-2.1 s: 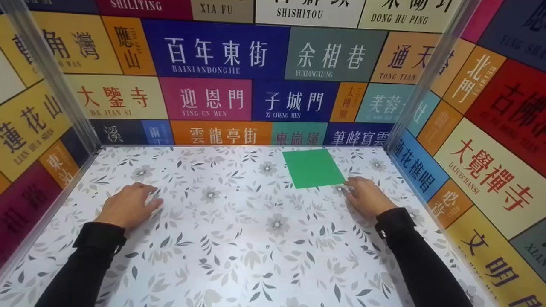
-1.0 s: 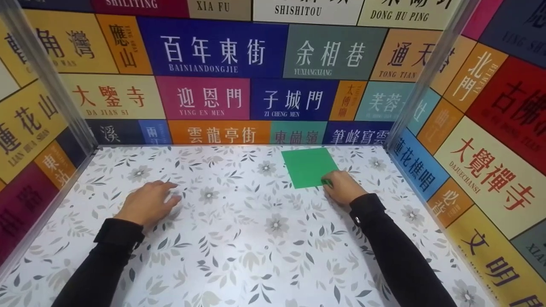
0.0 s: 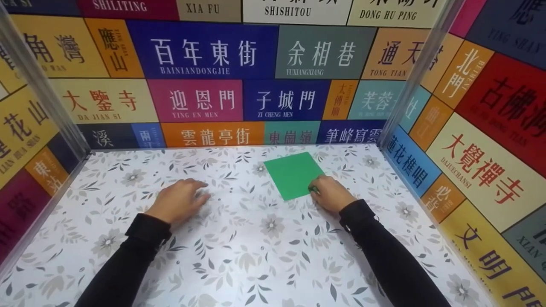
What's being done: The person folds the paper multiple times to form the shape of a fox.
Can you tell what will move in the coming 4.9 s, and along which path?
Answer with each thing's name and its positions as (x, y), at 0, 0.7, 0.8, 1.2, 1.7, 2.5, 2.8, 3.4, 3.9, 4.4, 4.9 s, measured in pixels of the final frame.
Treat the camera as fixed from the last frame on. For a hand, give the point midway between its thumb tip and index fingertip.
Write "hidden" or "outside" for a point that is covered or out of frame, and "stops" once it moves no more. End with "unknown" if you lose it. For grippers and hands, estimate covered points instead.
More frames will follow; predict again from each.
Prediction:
green origami paper: (295, 176) (284, 185) (282, 187) (275, 192) (266, 199) (260, 208) (260, 208) (260, 211) (259, 211) (253, 210) (252, 209)
left hand: (214, 186) (237, 190) (239, 190) (248, 193) (252, 197) (251, 204) (251, 204) (251, 209) (250, 210) (244, 210) (242, 210)
right hand: (316, 187) (308, 194) (307, 195) (300, 199) (291, 205) (286, 212) (286, 211) (285, 213) (283, 212) (279, 213) (275, 214)

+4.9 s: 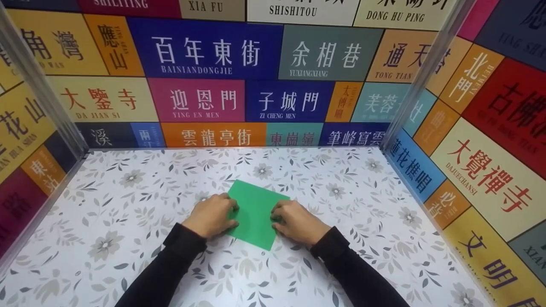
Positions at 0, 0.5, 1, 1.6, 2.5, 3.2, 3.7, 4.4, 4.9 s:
left hand: (243, 214) (242, 210) (240, 195) (242, 182) (242, 181) (243, 181) (245, 180) (245, 174) (249, 182)

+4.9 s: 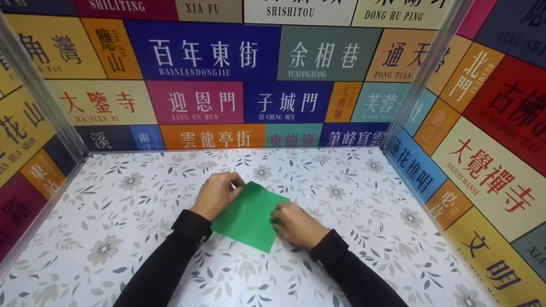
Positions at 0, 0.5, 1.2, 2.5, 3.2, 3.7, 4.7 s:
green origami paper: (253, 216) (255, 219) (259, 222) (263, 222) stops
left hand: (248, 184) (255, 194) (259, 205) (260, 217) (264, 227) (262, 230) (259, 233)

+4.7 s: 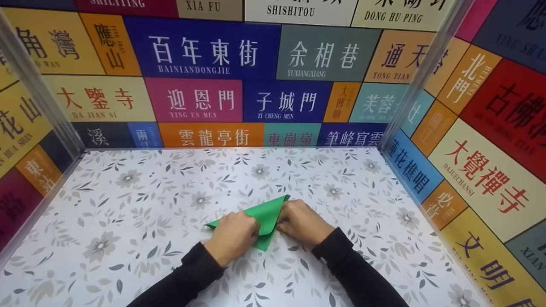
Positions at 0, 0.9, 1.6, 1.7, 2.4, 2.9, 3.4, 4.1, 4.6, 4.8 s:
left hand: (257, 231) (259, 232) (258, 233) (259, 233) (264, 240) stops
right hand: (281, 224) (287, 214) (274, 226) (274, 228) (273, 231) (275, 218) (275, 215) stops

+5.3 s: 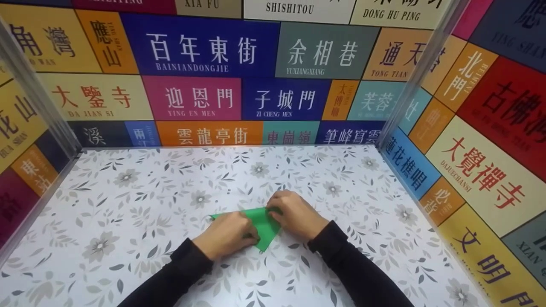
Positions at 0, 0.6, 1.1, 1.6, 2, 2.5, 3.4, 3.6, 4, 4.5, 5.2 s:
right hand: (273, 208) (264, 208) (265, 209) (265, 209) (267, 209) (272, 209) (277, 208) (276, 208) (283, 207) (286, 206) (290, 205)

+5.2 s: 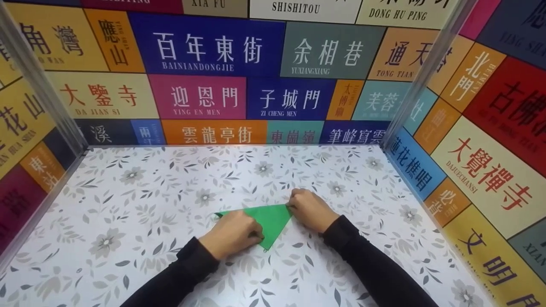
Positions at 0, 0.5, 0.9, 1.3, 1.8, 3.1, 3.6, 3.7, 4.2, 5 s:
left hand: (268, 235) (269, 235) (268, 234) (268, 235) (267, 235) (264, 208) (267, 206) (266, 206) (264, 205) (257, 206)
right hand: (294, 204) (307, 204) (311, 203) (296, 204) (280, 218) (280, 224) stops

